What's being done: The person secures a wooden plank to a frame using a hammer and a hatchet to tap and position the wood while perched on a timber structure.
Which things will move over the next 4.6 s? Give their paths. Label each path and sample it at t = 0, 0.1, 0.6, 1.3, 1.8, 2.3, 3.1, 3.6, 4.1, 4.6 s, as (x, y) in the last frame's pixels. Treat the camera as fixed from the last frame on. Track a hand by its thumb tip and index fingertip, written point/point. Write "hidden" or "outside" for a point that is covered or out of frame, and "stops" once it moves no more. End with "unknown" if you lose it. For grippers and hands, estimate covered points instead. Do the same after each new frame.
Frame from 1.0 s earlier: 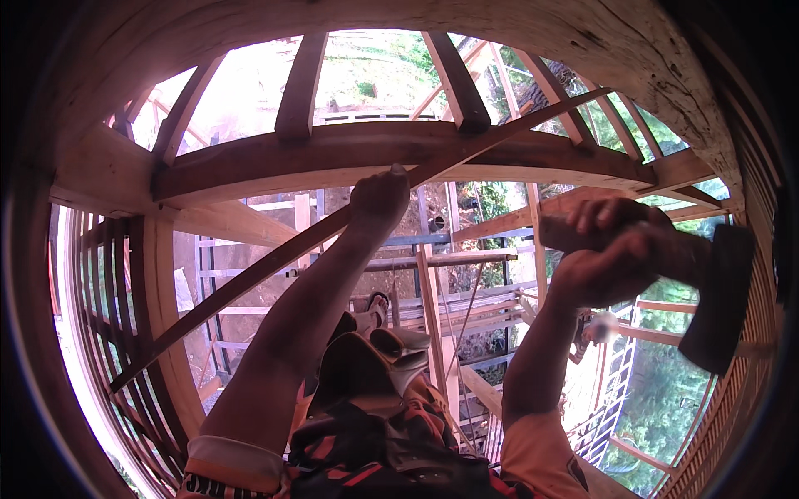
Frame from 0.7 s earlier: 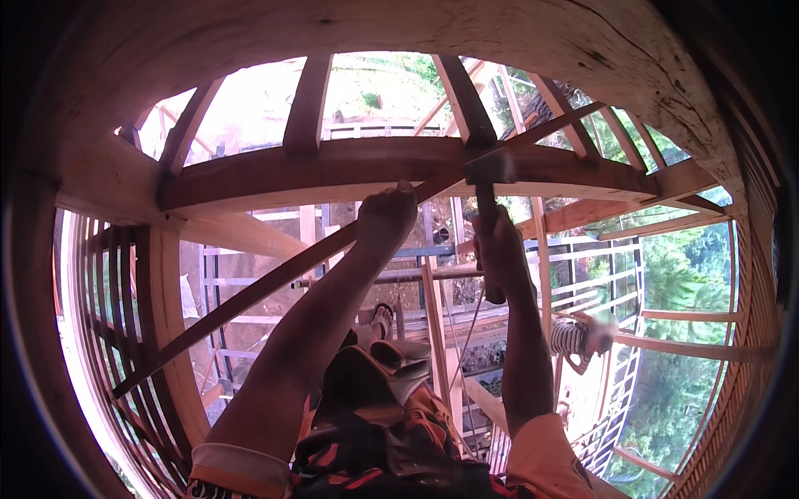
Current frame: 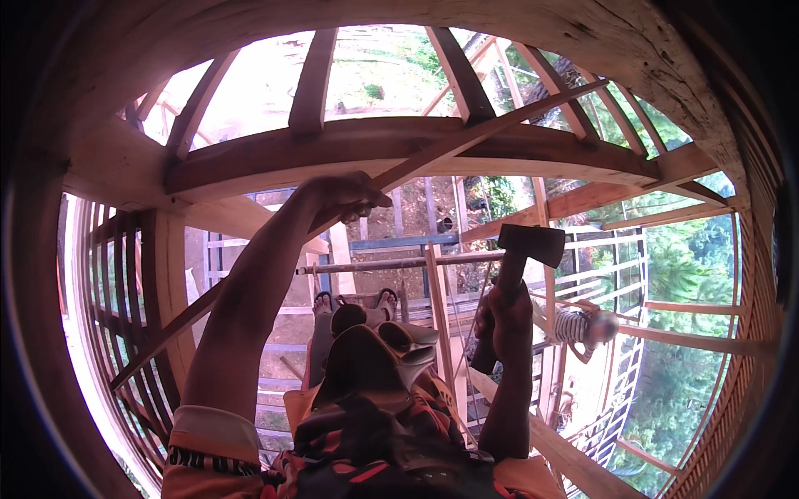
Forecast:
hatchet: (512, 277) (507, 276) (494, 272) (483, 287) (473, 300) (467, 299) (465, 305) (452, 304) (460, 306) (437, 303)
long thin wooden plank: (353, 201) (343, 208) (347, 213) (288, 250) (288, 250) (288, 250) (288, 250) (288, 250) (288, 250) (338, 201)
left hand: (390, 204)/(371, 207) (370, 218)/(349, 223) (253, 303)/(235, 291) (389, 352)/(394, 345) (398, 342)/(402, 336) (352, 368)/(358, 363) (328, 337)/(335, 336) (319, 331)/(326, 330) (326, 344)/(319, 327) (210, 334)/(193, 330)
right hand: (491, 290)/(494, 288) (486, 291)/(489, 288) (472, 293)/(482, 289) (463, 309)/(473, 304) (453, 320)/(467, 310) (448, 321)/(463, 314) (448, 321)/(457, 315) (441, 324)/(450, 317) (443, 327)/(454, 317) (423, 324)/(435, 309)

